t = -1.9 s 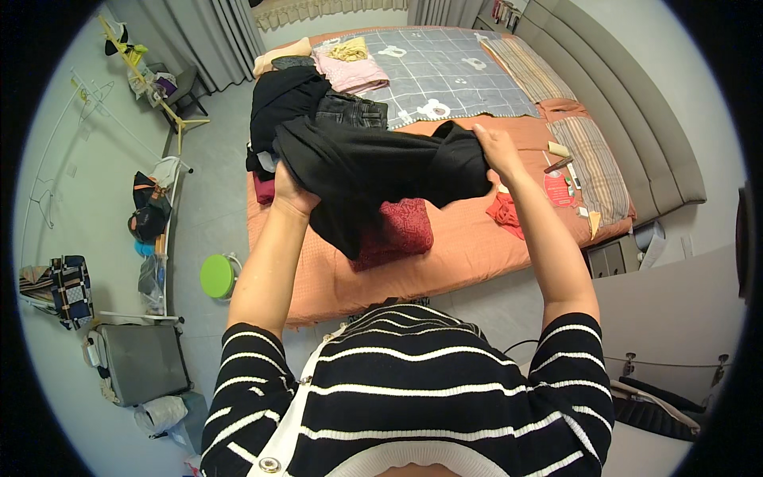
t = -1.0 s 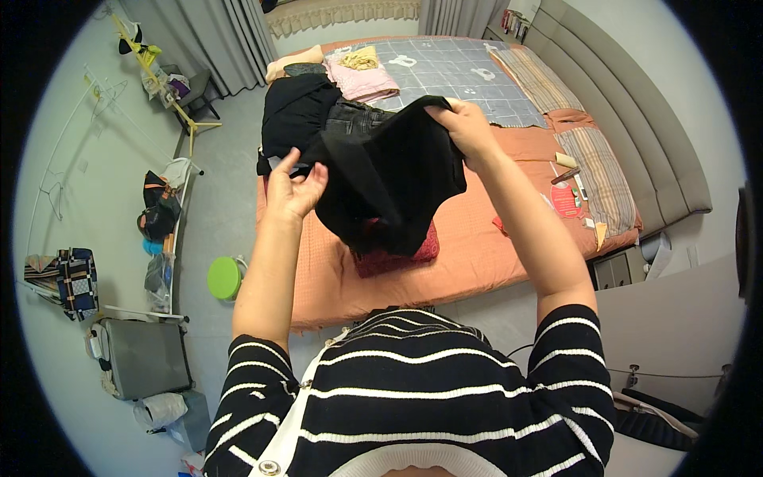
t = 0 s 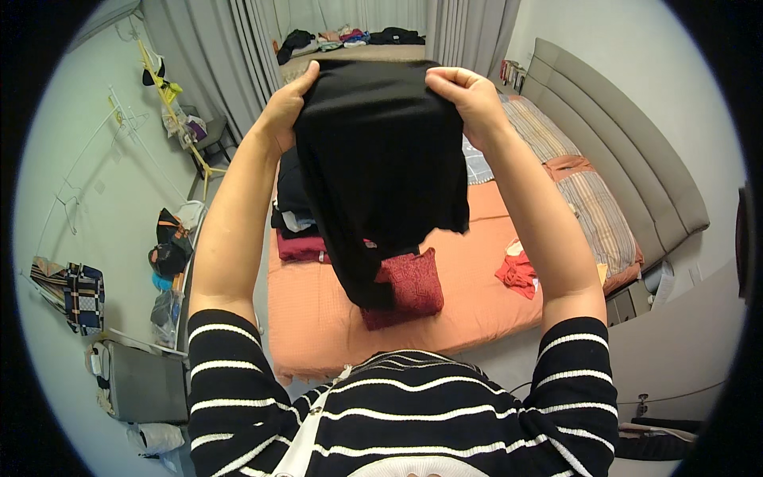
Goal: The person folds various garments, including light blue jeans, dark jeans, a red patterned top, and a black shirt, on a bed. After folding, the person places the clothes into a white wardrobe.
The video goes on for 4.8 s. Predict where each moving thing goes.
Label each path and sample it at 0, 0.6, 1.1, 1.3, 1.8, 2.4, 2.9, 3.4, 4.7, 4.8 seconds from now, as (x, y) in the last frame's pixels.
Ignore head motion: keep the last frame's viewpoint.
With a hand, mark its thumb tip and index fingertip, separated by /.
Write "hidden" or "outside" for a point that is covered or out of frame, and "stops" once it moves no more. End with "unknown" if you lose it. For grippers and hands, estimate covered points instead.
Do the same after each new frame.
black long-sleeved shirt: (381, 161) (390, 172) (392, 152) (404, 204) (396, 232) (393, 275) (389, 283) (385, 287) (321, 323) (321, 320)
left hand: (318, 65)/(335, 81) (333, 72)/(331, 75) (319, 28)/(323, 28) (345, 180)/(346, 158) (321, 212)/(327, 202) (326, 280)/(325, 277) (328, 285)/(331, 279) (292, 327)/(293, 318) (316, 367)/(308, 363) (318, 358)/(311, 354)
right hand: (434, 74)/(431, 74) (453, 76)/(454, 89) (450, 45)/(458, 52) (439, 153)/(443, 153) (463, 197)/(455, 191) (458, 275)/(453, 275) (449, 276)/(442, 275) (483, 302)/(482, 301) (421, 280)/(442, 275) (430, 280)/(454, 279)

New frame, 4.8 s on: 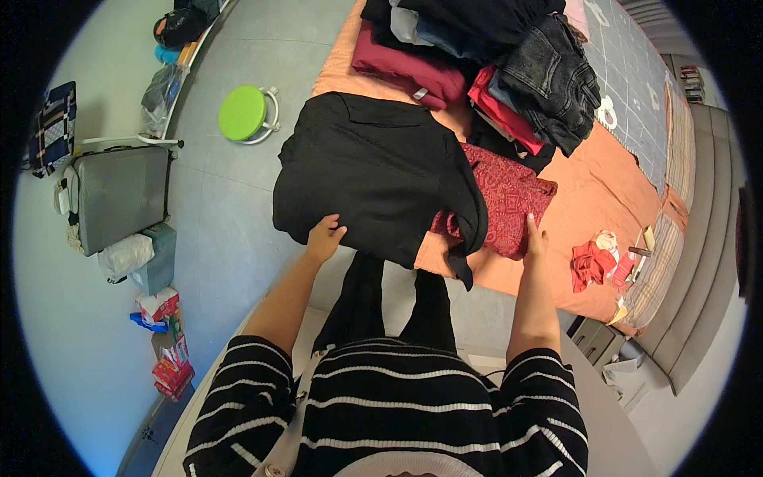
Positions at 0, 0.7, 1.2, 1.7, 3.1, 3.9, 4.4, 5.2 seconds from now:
black long-sleeved shirt: (367, 176) (379, 185) (386, 177) (383, 173) (396, 230) (355, 201) (346, 174) (338, 162)
red patterned top: (507, 200) (543, 226) (542, 219) stops
left hand: (342, 230)/(334, 217) (386, 161)/(381, 153) (373, 121)/(378, 104) (373, 93)/(375, 86) (497, 318)/(500, 299) (406, 284)/(407, 279) (280, 183)/(283, 187) (222, 173)/(221, 176)
right hand: (525, 215)/(542, 227) (574, 247)/(582, 242) (462, 210)/(469, 191) (482, 237)/(476, 236) (516, 279)/(504, 271) (592, 266)/(585, 261) (574, 258)/(564, 259) (529, 253)/(522, 255)

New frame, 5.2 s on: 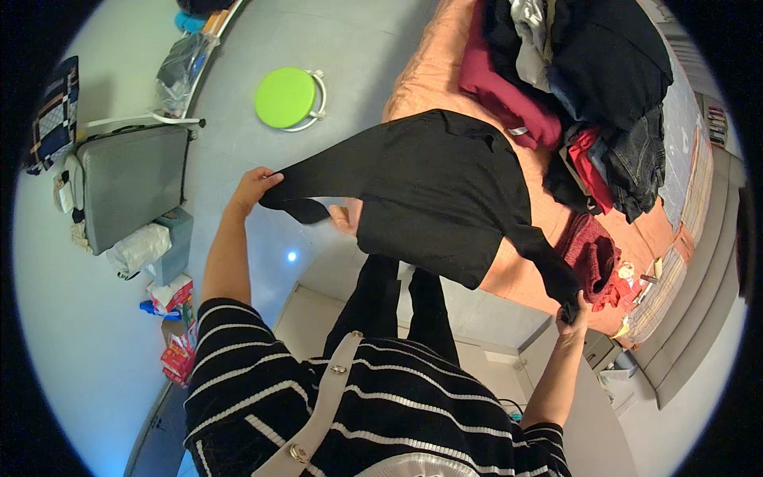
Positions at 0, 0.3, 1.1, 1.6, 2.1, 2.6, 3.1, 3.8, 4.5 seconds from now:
black long-sleeved shirt: (435, 191) (437, 200) (463, 258) (460, 265) (477, 247) (436, 197) (450, 238) (442, 257) (437, 212)
left hand: (281, 180)/(278, 181) (238, 228)/(236, 215) (175, 214)/(178, 221) (213, 207)/(229, 196) (493, 194)/(492, 192) (371, 235)/(353, 222) (382, 290)/(378, 277) (370, 286)/(374, 282) (370, 211)/(350, 207)
right hand: (582, 291)/(574, 291) (587, 282)/(581, 288) (634, 292)/(632, 289) (467, 214)/(458, 190) (481, 267)/(475, 263) (463, 266)/(472, 264) (495, 319)/(490, 314) (507, 299)/(503, 294) (497, 230)/(512, 232)

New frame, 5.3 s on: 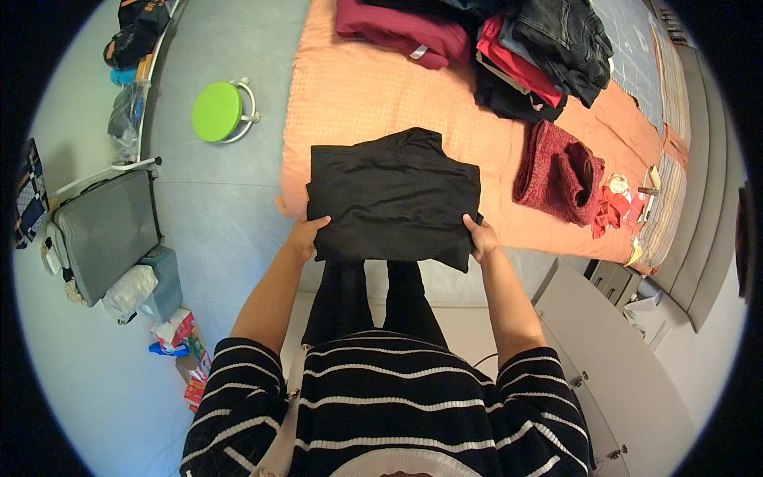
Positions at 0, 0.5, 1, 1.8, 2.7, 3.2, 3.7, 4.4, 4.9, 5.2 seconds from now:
black long-sleeved shirt: (393, 200) (360, 193) (361, 189) (373, 178) (369, 123) (369, 110) stops
left hand: (330, 216)/(329, 209) (310, 203)/(328, 202) (351, 215)/(345, 190) (339, 210)/(324, 181) (354, 140)/(337, 118) (366, 185)/(344, 152) (468, 190)/(455, 155) (605, 338)/(620, 332) (584, 446)/(585, 447) (574, 472)/(573, 476)
right hand: (464, 214)/(461, 213) (333, 247)/(345, 212) (391, 190)/(389, 187) (415, 182)/(423, 181) (400, 133)/(410, 126) (461, 236)/(468, 226) (554, 280)/(552, 272) (581, 428)/(584, 432) (556, 432)/(555, 433) (560, 424)/(555, 425)

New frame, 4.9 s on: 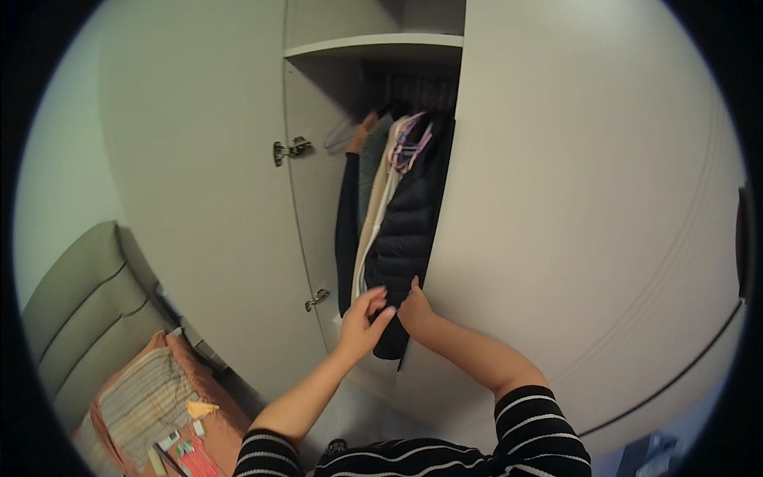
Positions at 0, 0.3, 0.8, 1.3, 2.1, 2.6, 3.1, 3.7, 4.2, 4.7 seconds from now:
red patterned top: outside outside outside outside outside outside outside outside (567, 91) (531, 29)
white wardrobe door with black handle: (572, 203) (589, 231) (693, 298) (642, 418) (645, 431) stops
left hand: (391, 312)/(382, 290) (435, 268)/(429, 237) outside/(513, 428) unknown
right hand: (408, 318)/(406, 307) (403, 338)/(407, 332) outside/(413, 470) outside outside outside outside outside (535, 224)/(612, 170) (552, 40)/(573, 53)

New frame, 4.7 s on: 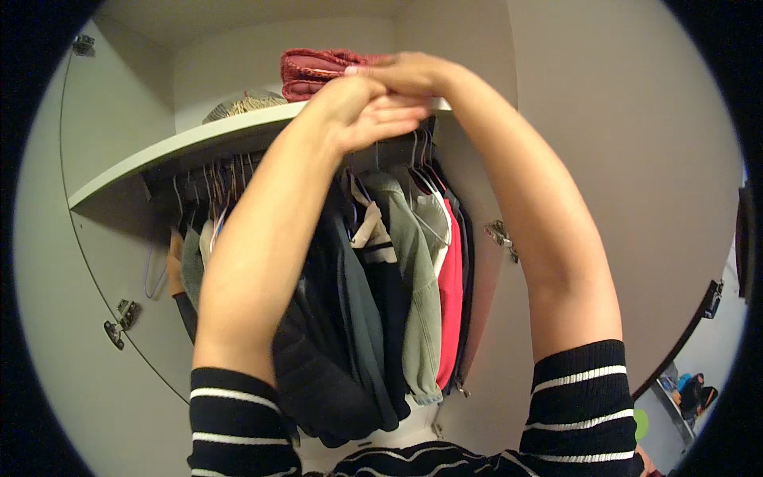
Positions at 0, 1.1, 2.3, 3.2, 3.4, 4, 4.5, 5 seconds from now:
red patterned top: (328, 72) (393, 68) hidden hidden hidden hidden hidden hidden
dark gray jeans: hidden hidden hidden hidden hidden hidden (593, 461) (422, 350)
left hand: (389, 76)/(407, 89) (390, 117)/(368, 99) outside unknown
right hand: (348, 74)/(366, 76) (400, 69)/(390, 51) unknown

